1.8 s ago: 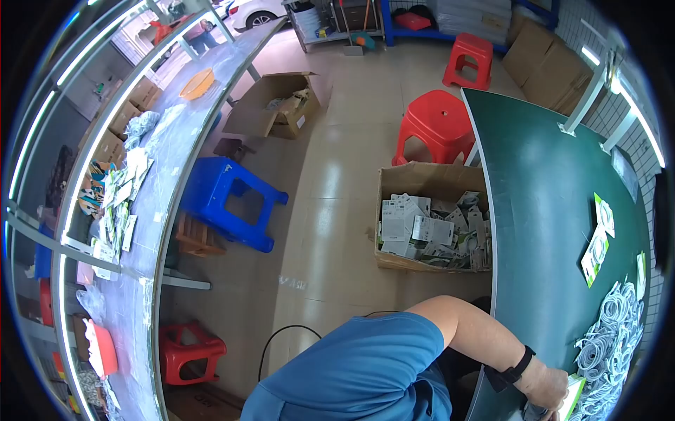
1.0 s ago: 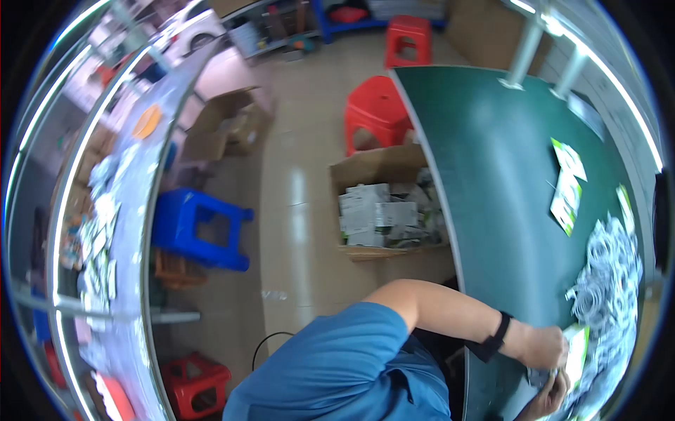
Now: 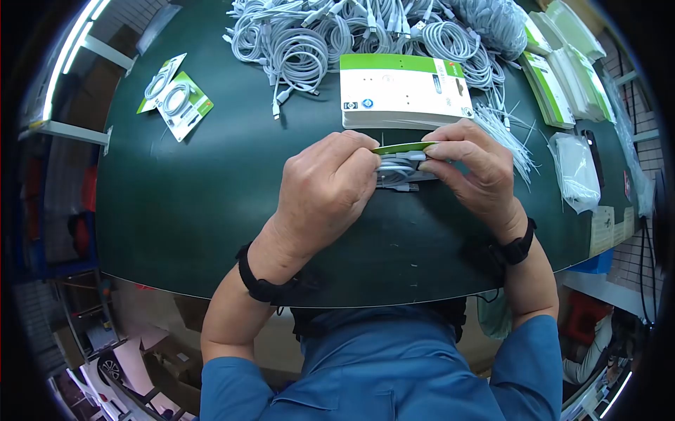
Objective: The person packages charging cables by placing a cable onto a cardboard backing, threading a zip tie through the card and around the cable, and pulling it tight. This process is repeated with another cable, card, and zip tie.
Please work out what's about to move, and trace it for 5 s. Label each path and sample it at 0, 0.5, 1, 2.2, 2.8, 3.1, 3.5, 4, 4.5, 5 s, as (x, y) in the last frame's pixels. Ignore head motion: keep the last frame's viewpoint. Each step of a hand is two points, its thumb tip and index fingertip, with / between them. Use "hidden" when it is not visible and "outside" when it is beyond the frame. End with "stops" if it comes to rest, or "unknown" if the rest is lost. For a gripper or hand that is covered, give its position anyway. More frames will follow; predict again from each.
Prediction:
green and white backing card: (405, 161) (403, 157) (412, 151) (423, 142) (436, 166) (440, 176) (442, 183) (445, 182) (443, 181) (463, 200)
coiled white charging cable: (394, 172) (391, 168) (388, 168) (404, 164) (410, 178) (414, 187) (413, 192) (418, 191) (419, 191) (441, 211)
white zip tie: hidden hidden hidden hidden hidden hidden hidden hidden (514, 132) (534, 116)
left hand: (364, 164)/(366, 162) (365, 161)/(369, 154) (363, 156)/(365, 151) (386, 153)/(388, 148) (390, 165)/(393, 160) (394, 172)/(396, 168) (396, 178)/(397, 174) (400, 178)/(404, 175) (401, 177)/(403, 174) (416, 199)/(422, 197)
right hand: (424, 164)/(429, 151) (416, 159)/(428, 151) (433, 166)/(456, 138) (419, 160)/(428, 158) (488, 151)/(492, 145) (492, 144)/(495, 141) (496, 138)/(499, 137) (507, 133)/(509, 133) (517, 133)/(516, 131) (531, 117)/(530, 119)

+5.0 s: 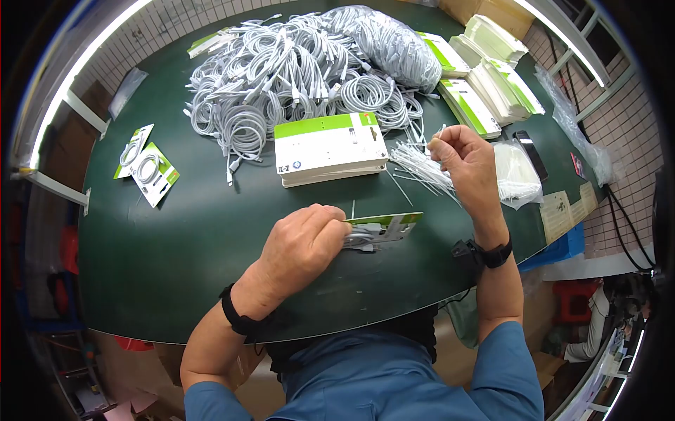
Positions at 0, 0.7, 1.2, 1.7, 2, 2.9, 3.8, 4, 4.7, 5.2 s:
green and white backing card: (378, 226) (392, 247) (393, 245) (393, 245) (393, 245) (392, 247) (385, 249) (371, 242) (360, 235) (352, 242)
coiled white charging cable: (361, 239) (379, 254) (379, 251) (378, 252) (378, 253) (383, 256) (374, 256) (361, 249) (354, 235) (353, 237)
white zip tie: (437, 139) (375, 209) (374, 210) (370, 215) (375, 255) (345, 259) hidden hidden (344, 187) (351, 195)
left hand: (340, 233)/(341, 230) (359, 255)/(361, 249) (355, 250)/(360, 246) (355, 251)/(360, 247) (354, 251)/(359, 247) (360, 244)/(365, 247) (364, 240)/(366, 237) (355, 232)/(354, 226) (344, 223)/(340, 213) (345, 224)/(340, 215)
right hand: (433, 141)/(434, 143) (372, 190)/(371, 196) (371, 193)/(369, 198) (365, 202)/(365, 206) (367, 225)/(366, 227) (362, 221)/(355, 215) (360, 228)/(353, 220) (381, 194)/(375, 190) (359, 201)/(356, 191) (345, 202)/(350, 196)

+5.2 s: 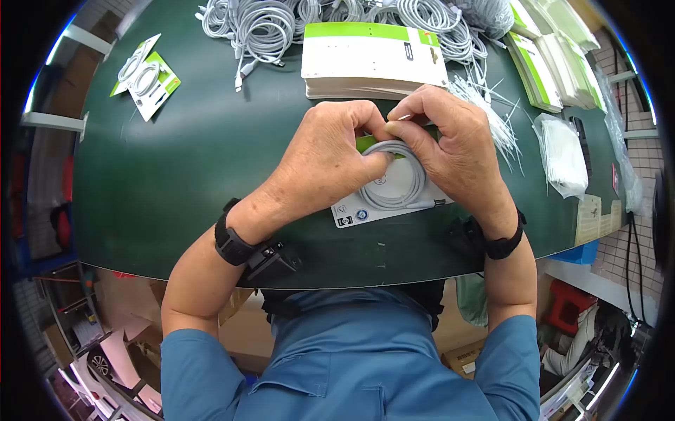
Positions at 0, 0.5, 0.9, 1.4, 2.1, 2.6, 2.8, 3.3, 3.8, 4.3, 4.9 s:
white zip tie: (402, 119) (408, 130) (420, 124) (422, 124) (416, 114) (421, 120) (402, 138) (404, 140) (402, 146) (402, 146) (397, 152)
left hand: (384, 156)/(378, 143) (379, 154)/(376, 140) (381, 151)/(385, 136) (383, 148)/(388, 134) (385, 155)/(389, 141) (382, 150)/(387, 128) (383, 148)/(391, 129) (374, 145)/(388, 133) (368, 146)/(383, 134) (366, 149)/(379, 136) (383, 164)/(389, 151)
right hand: (392, 126)/(401, 119) (401, 153)/(399, 128) (409, 134)/(411, 123) (406, 116)/(416, 114) (405, 107)/(416, 107) (418, 121)/(409, 103) (413, 152)/(398, 136) (415, 166)/(400, 149) (413, 171)/(410, 168) (404, 165)/(396, 157) (402, 187)/(385, 161)

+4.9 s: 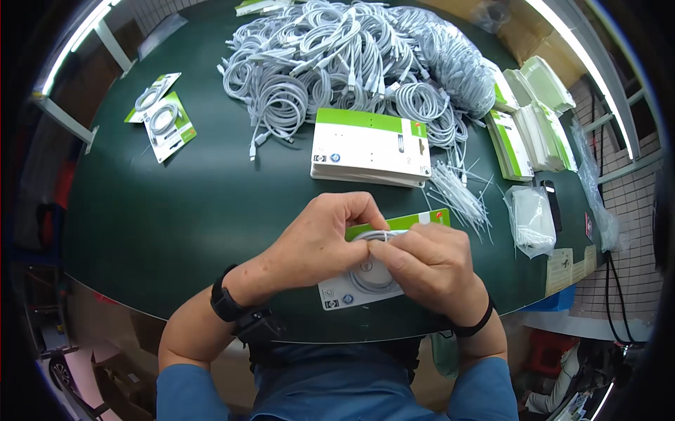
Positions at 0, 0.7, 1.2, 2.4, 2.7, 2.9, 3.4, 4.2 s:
green and white backing card: (380, 263) (409, 252) (410, 255) (405, 259) (402, 262) (402, 266) (398, 273) (407, 258)
coiled white charging cable: (374, 262) (380, 262) (383, 263) (381, 266) (380, 268) (380, 271) (377, 276) (392, 260)
white zip tie: (386, 238) (363, 234) (364, 235) (367, 242) (374, 245) (375, 247) (393, 227) (389, 220)
left hand: (374, 246)/(379, 235) (363, 239)/(375, 225) (371, 242)/(382, 228) (366, 248)/(378, 239) (364, 249)/(378, 238) (367, 252)/(381, 242) (356, 261)/(390, 244) (383, 260)/(399, 239)
right hand: (388, 264)/(377, 246) (415, 226)/(409, 206) (398, 271)/(384, 226) (395, 274)/(384, 236) (395, 265)/(396, 252) (385, 266)/(398, 251) (396, 226)/(404, 220) (402, 215)/(406, 214)

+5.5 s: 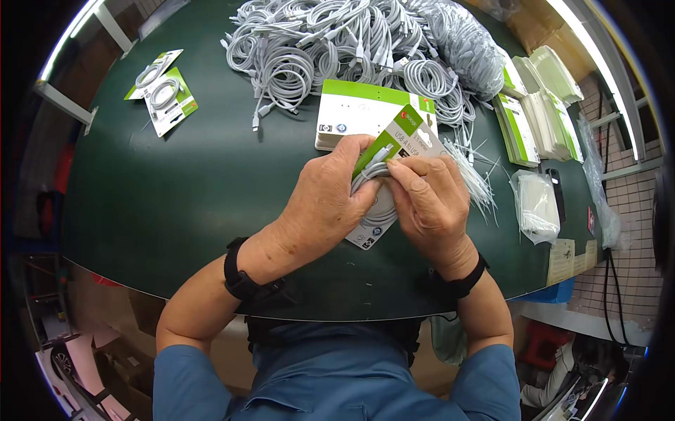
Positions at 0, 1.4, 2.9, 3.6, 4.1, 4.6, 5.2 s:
green and white backing card: (388, 174) (394, 165) (388, 183) (389, 182) (395, 159) (394, 164) (410, 161)
coiled white charging cable: (378, 195) (383, 186) (391, 194) (392, 188) (403, 167) (401, 172) (405, 178)
left hand: (375, 178)/(370, 143) (373, 170)/(373, 127) (377, 175)/(400, 155) (377, 169)/(365, 164) (391, 163)/(340, 95) (391, 163)/(389, 149) (411, 167)/(403, 145)
right hand: (395, 179)/(392, 162) (408, 172)/(417, 161) (414, 178)/(417, 167) (413, 175)/(417, 166) (427, 166)/(446, 121) (419, 171)/(455, 126) (422, 167)/(433, 153)

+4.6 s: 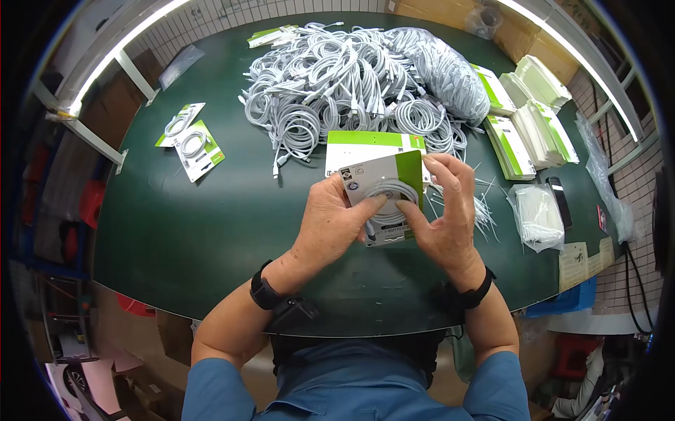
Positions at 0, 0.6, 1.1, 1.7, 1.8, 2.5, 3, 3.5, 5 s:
green and white backing card: (384, 197) (396, 193) (391, 190) (370, 196) (371, 196) (376, 185) (360, 165) (354, 161) (359, 175)
coiled white charging cable: (390, 203) (394, 207) (386, 203) (377, 198) (378, 200) (387, 200) hidden hidden hidden
white zip tie: hidden hidden hidden hidden hidden hidden (462, 192) (443, 189) (425, 231)
left hand: (381, 197)/(380, 185) (397, 198)/(391, 181) (387, 199)/(390, 181) (368, 192)/(367, 173) (371, 194)/(370, 174) (346, 187)/(371, 174) (360, 194)/(350, 158) (374, 200)/(357, 168) (381, 215)/(360, 204)
right hand: (407, 200)/(425, 159) (408, 197)/(412, 184) (388, 231)/(382, 215) (437, 209)/(446, 207) (435, 206)/(443, 207) (451, 203)/(455, 204) (459, 190)/(453, 187) (446, 181)/(441, 188) (396, 223)/(410, 214)

